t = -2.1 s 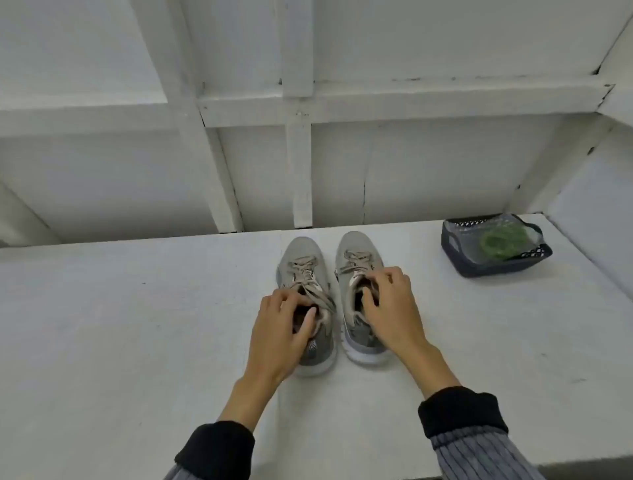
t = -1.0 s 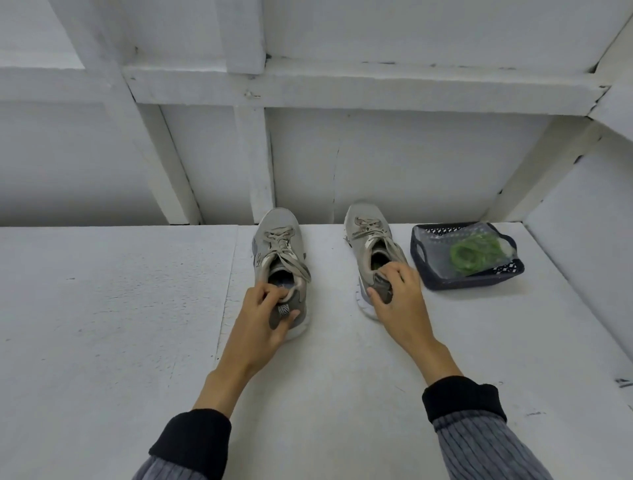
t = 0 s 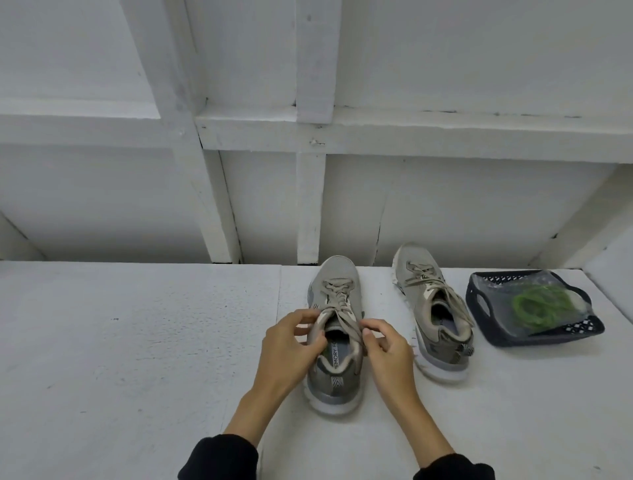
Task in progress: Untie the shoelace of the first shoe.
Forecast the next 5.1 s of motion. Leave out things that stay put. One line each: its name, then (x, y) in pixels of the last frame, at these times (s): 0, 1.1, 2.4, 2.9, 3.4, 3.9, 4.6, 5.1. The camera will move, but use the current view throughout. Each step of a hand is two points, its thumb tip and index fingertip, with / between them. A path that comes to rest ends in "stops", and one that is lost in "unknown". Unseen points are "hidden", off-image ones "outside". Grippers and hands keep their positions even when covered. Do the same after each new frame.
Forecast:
left hand: (325, 330)/(324, 311) (323, 310)/(323, 315) (278, 310)/(286, 308) (334, 312)/(339, 306) (316, 290)/(307, 323) (241, 268)/(247, 287) (333, 314)/(330, 312) (322, 314)/(324, 312)
right hand: (365, 331)/(356, 323) (357, 321)/(354, 325) (365, 319)/(357, 308) (355, 312)/(351, 320) (331, 333)/(337, 332) (413, 282)/(412, 293) (342, 320)/(347, 316) (359, 315)/(361, 320)

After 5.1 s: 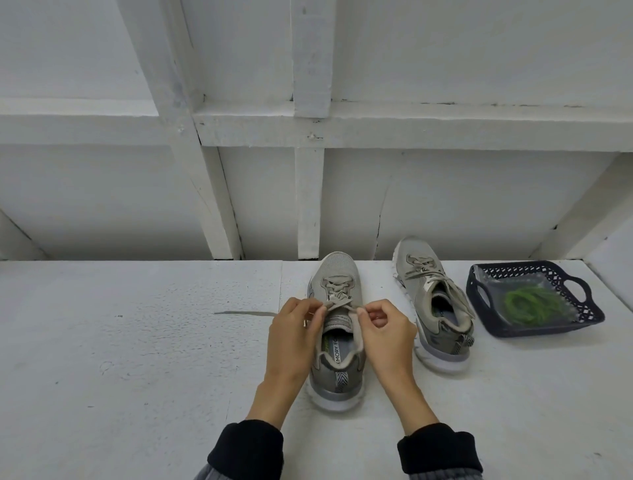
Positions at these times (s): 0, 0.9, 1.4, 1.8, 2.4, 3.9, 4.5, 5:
grey sneaker: (336, 333) (334, 331) (334, 331) (331, 330) (325, 330) (327, 333) (321, 333) (320, 333)
grey shoelace: (338, 301) (334, 297) (329, 304) (329, 300) (321, 303) (329, 297) (323, 298) (323, 298)
left hand: (323, 307)/(325, 305) (313, 308)/(320, 301) (320, 313)/(317, 314) (306, 315)/(305, 319) (296, 316)/(297, 318) (334, 312)/(337, 300) (304, 297)/(309, 286) (303, 289)/(315, 298)
right hand: (360, 308)/(362, 312) (353, 294)/(351, 296) (333, 307)/(325, 297) (363, 281)/(361, 289) (310, 316)/(311, 301) (353, 313)/(347, 323) (341, 313)/(336, 320) (339, 315)/(335, 320)

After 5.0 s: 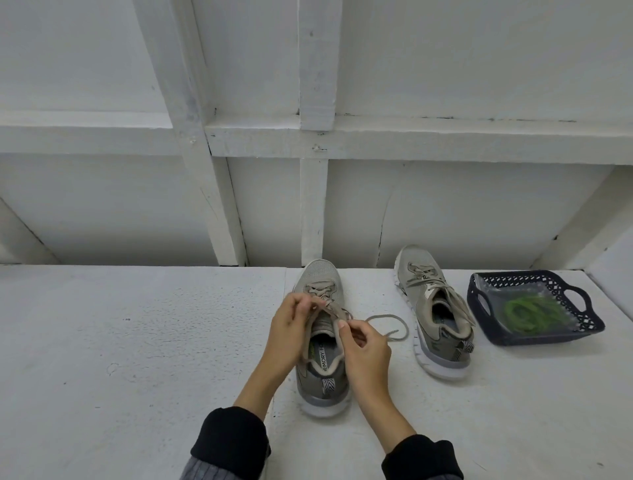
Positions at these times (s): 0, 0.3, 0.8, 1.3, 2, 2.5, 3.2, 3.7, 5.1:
left hand: (306, 294)/(318, 303) (307, 293)/(314, 299) (278, 290)/(283, 298) (287, 312)/(287, 306) (306, 307)/(308, 308) (307, 317)/(308, 316) (310, 322)/(308, 314) (308, 322)/(307, 315) (312, 315)/(313, 312)
right hand: (341, 320)/(337, 325) (341, 319)/(337, 325) (341, 320)/(336, 325) (337, 320)/(339, 324) (350, 303)/(351, 317) (322, 315)/(313, 310) (321, 311)/(315, 300) (337, 284)/(336, 293) (354, 311)/(355, 334)

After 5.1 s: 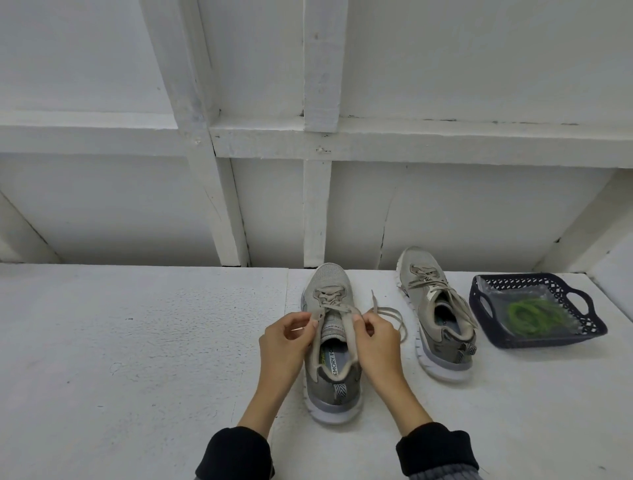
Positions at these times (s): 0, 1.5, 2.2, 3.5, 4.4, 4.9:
left hand: (315, 316)/(316, 313) (310, 280)/(310, 290) (258, 286)/(269, 296) (311, 312)/(311, 312) (311, 320)/(312, 317) (309, 320)/(311, 317)
right hand: (357, 313)/(358, 335) (359, 315)/(354, 335) (359, 315)/(356, 335) (343, 306)/(348, 309) (349, 302)/(338, 278) (331, 291)/(330, 295)

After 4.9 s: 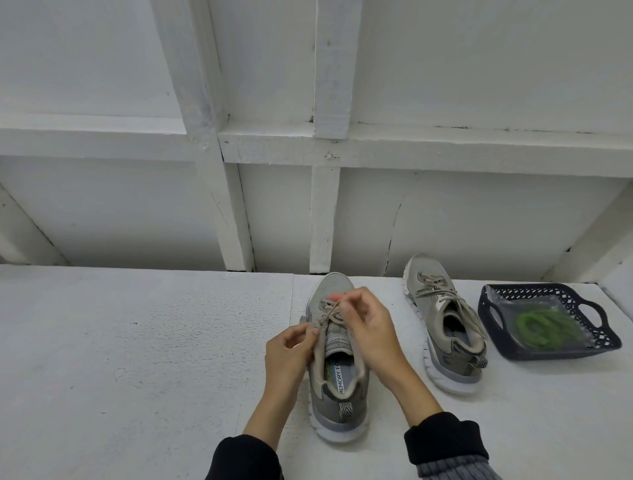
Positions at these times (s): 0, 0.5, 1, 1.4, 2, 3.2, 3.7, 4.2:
grey shoelace: (333, 311) (333, 310) (352, 315) (348, 316) (340, 314) (345, 309) (337, 315) (340, 312)
left hand: (316, 328)/(317, 325) (317, 330)/(318, 324) (315, 329)/(315, 325) (316, 328)/(317, 325) (325, 322)/(325, 313) (342, 317)/(345, 305) (302, 294)/(305, 304) (324, 304)/(328, 315)
right hand: (339, 300)/(338, 304) (330, 320)/(330, 316) (416, 301)/(410, 296) (385, 316)/(391, 305) (375, 329)/(360, 342) (362, 327)/(361, 345) (364, 328)/(361, 345) (362, 328)/(355, 337)

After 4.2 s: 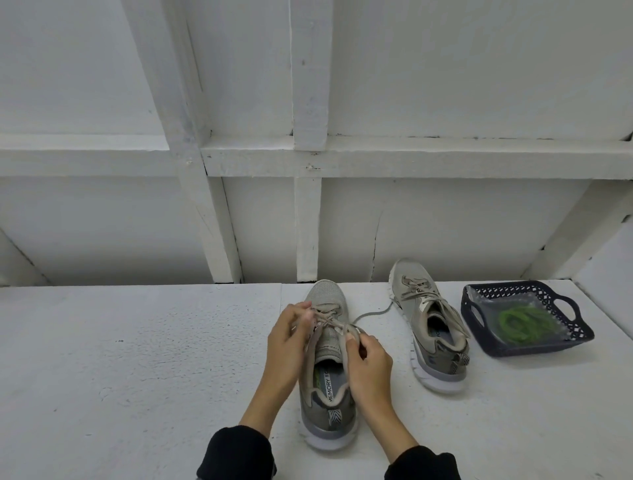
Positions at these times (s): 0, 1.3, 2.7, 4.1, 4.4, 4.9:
left hand: (311, 310)/(315, 321) (297, 324)/(297, 327) (307, 345)/(306, 332) (308, 344)/(303, 340) (308, 343)/(303, 340) (311, 337)/(310, 329)
right hand: (349, 332)/(342, 342) (358, 324)/(360, 337) (343, 313)/(335, 295) (366, 285)/(363, 298) (368, 320)/(363, 319) (351, 331)/(353, 353)

